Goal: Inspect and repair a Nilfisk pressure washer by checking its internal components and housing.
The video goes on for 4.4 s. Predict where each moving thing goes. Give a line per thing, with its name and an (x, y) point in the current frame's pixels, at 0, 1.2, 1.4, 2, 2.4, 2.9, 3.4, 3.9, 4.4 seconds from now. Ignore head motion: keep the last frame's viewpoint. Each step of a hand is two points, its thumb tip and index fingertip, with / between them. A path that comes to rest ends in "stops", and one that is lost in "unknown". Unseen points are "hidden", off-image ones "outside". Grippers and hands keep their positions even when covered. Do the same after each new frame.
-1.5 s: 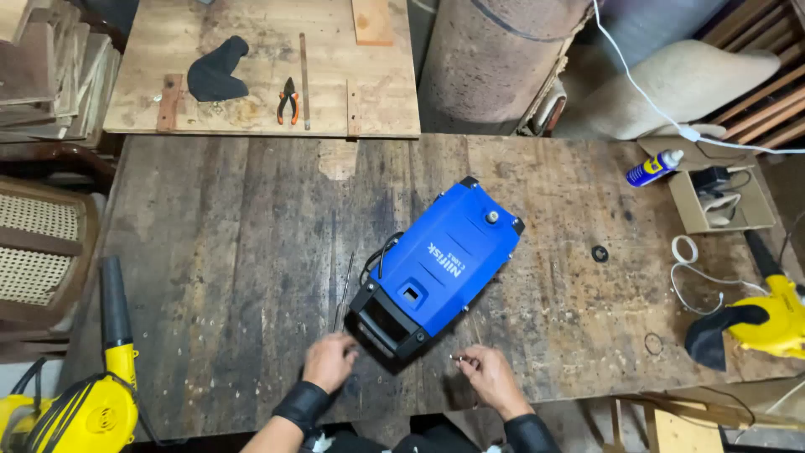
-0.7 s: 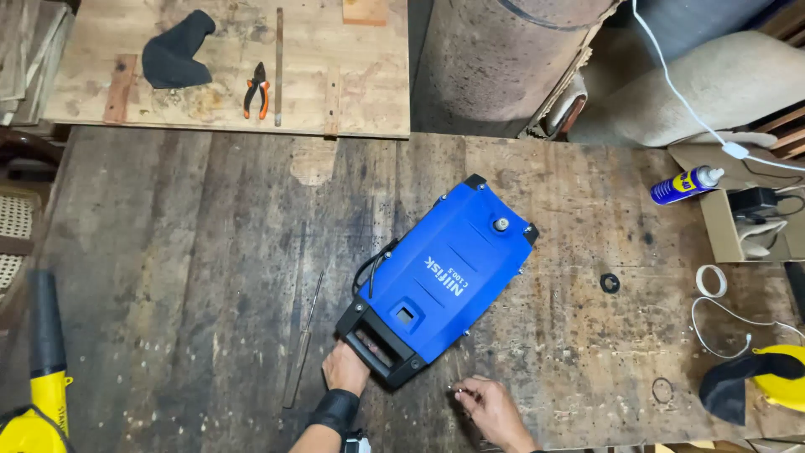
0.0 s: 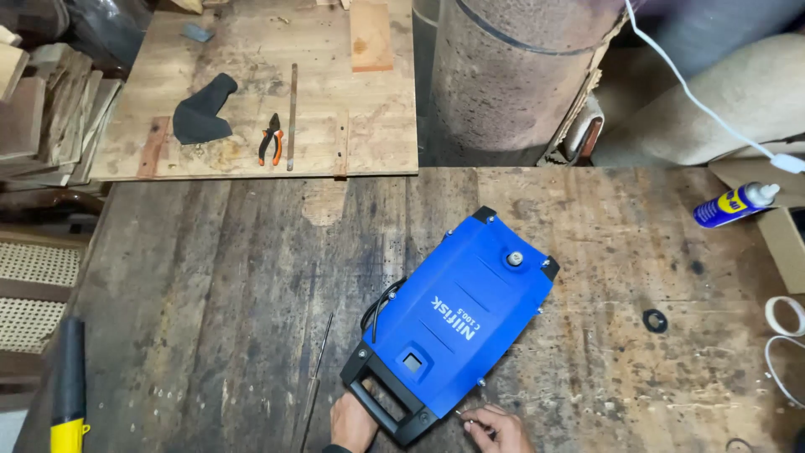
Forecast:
blue Nilfisk pressure washer: (453, 322) (442, 329) (442, 329) (442, 329) (446, 328) (439, 320) (429, 329) (432, 337) (433, 349)
small silver hex key: (462, 415) (493, 448) (508, 436) (495, 392) (492, 406) (481, 393) (445, 416) (460, 382) (461, 398)
left hand: (372, 400)/(370, 396) (254, 421)/(257, 414) (247, 428)/(250, 422) (262, 418)/(256, 402) (401, 391)/(416, 330) (432, 403)/(459, 341) (375, 395)/(419, 364) (386, 394)/(428, 371) (380, 416)/(425, 380)
right hand: (470, 426)/(464, 414) (502, 452)/(491, 439) (516, 441)/(506, 430) (513, 404)/(507, 386) (503, 409)/(504, 398) (496, 402)/(495, 397) (456, 419)/(455, 413) (469, 378)/(469, 354) (471, 400)/(470, 379)

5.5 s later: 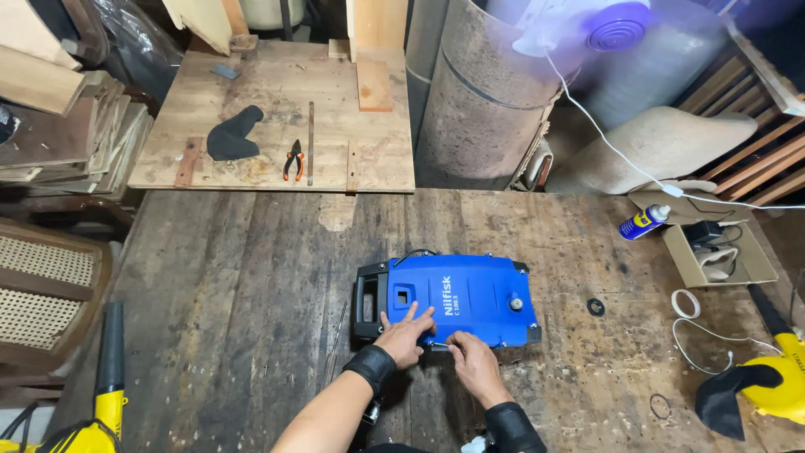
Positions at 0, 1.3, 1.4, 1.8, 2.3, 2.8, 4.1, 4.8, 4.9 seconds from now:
small silver hex key: (441, 347) (423, 329) (422, 329) (417, 349) (433, 345) (433, 337) (431, 345) (446, 332) (447, 333)
left hand: (415, 354)/(433, 332) (414, 342)/(418, 321) (412, 342)/(422, 318) (419, 333)/(424, 315) (424, 332)/(425, 315) (431, 331)/(424, 318) (420, 346)/(427, 323) (429, 350)/(431, 345) (430, 349)/(433, 341)
right hand: (452, 346)/(452, 343) (432, 340)/(425, 315) (434, 342)/(426, 330) (433, 355)/(427, 347) (437, 354)/(435, 334) (430, 344)/(436, 331) (438, 355)/(435, 350) (448, 333)/(446, 323) (452, 334)/(448, 324)

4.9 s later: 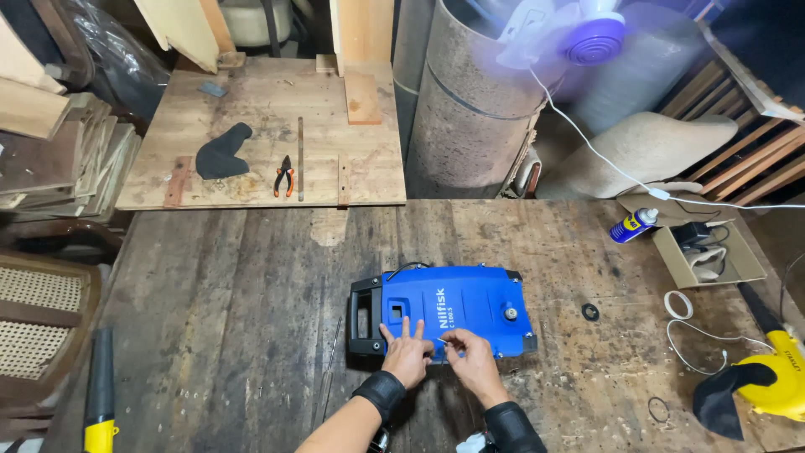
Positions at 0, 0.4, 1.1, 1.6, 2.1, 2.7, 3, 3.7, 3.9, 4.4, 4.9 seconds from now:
small silver hex key: (444, 346) (450, 346) (464, 348) (465, 353) (473, 358) (482, 380) (510, 369) (510, 358) (516, 357) (507, 353) (512, 357)
small metal screw: hidden hidden hidden hidden (252, 376) (263, 369) (266, 381) (287, 388) (295, 390) stops
left hand: (427, 363)/(430, 355) (432, 358)/(425, 349) (433, 356)/(420, 347) (369, 342)/(357, 346) (262, 401)/(266, 398) (262, 388)/(268, 382) (267, 387)/(265, 380) (495, 375)/(499, 351) (501, 370)/(505, 355) stops
right hand: (449, 347)/(444, 337) (453, 347)/(449, 340) (466, 344)/(464, 339) (467, 347)/(464, 343) (478, 356)/(477, 349) (485, 377)/(486, 367) (515, 369)/(520, 364) (520, 356)/(521, 350) (522, 352)/(522, 346) (517, 354)/(513, 351) (523, 355)/(519, 354)

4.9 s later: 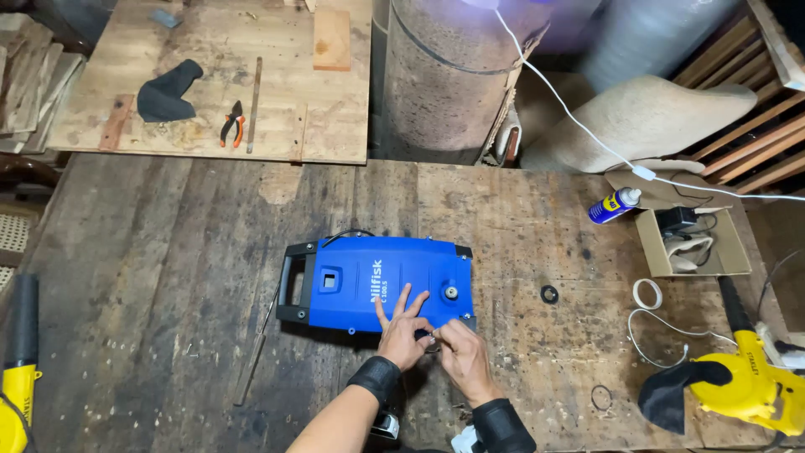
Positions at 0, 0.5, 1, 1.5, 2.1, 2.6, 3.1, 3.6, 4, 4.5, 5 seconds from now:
right hand: (445, 337)/(440, 335) (429, 339)/(443, 334) (445, 331)/(434, 329) (422, 330)/(424, 323) (421, 339)/(423, 330) (435, 342)/(428, 323) (437, 324)/(421, 325) (424, 333)/(423, 332) (436, 329)/(426, 320) (425, 324)/(425, 320) (414, 336)/(419, 331)

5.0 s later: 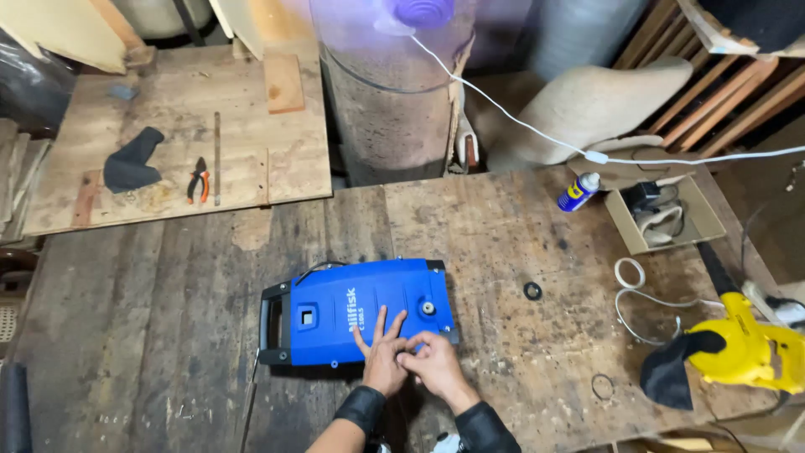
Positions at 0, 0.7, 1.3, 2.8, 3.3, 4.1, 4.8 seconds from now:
blue Nilfisk pressure washer: (356, 313) (356, 313) (356, 313) (356, 313) (356, 313) (363, 311) (385, 320)
small silver hex key: (410, 352) (409, 347) (427, 364) hidden hidden (513, 400) (472, 371)
left hand: (410, 358)/(410, 358) (412, 360)/(412, 356) (413, 364)/(405, 361) (175, 390)/(179, 381) (243, 348)/(236, 332) (436, 346)/(431, 298) (423, 379)/(434, 369)
right hand: (400, 357)/(406, 351) (405, 345)/(409, 349) (435, 364)/(431, 356) (445, 446)/(453, 429) (445, 405)/(447, 383) (500, 396)/(500, 383) (479, 384)/(470, 365)

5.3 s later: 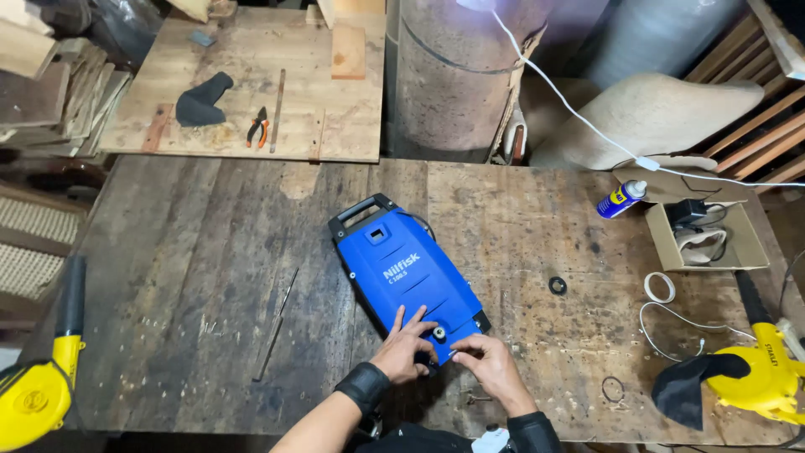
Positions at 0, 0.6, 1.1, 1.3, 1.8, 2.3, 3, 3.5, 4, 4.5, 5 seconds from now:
small silver hex key: (450, 356) (436, 362) (432, 364) (436, 363) (432, 354) (434, 353) (436, 353) (436, 350) (440, 352) (440, 351) (440, 361)
left hand: (421, 374)/(430, 364) (424, 367)/(432, 359) (427, 367)/(430, 361) (425, 366)/(430, 361) (434, 367)/(427, 363) (433, 364)/(429, 360) (435, 364)/(432, 358) (433, 362)/(429, 362) (441, 364)/(428, 362) (437, 366)/(429, 362) (431, 362)/(424, 356)
right hand: (455, 358)/(453, 349) (444, 364)/(441, 356) (436, 366)/(436, 357) (424, 374)/(435, 353) (436, 359)/(434, 357) (429, 361)/(434, 364) (437, 343)/(433, 355) (440, 343)/(435, 360) (448, 352)/(440, 346) (447, 343)/(438, 356) (448, 351)/(444, 359)

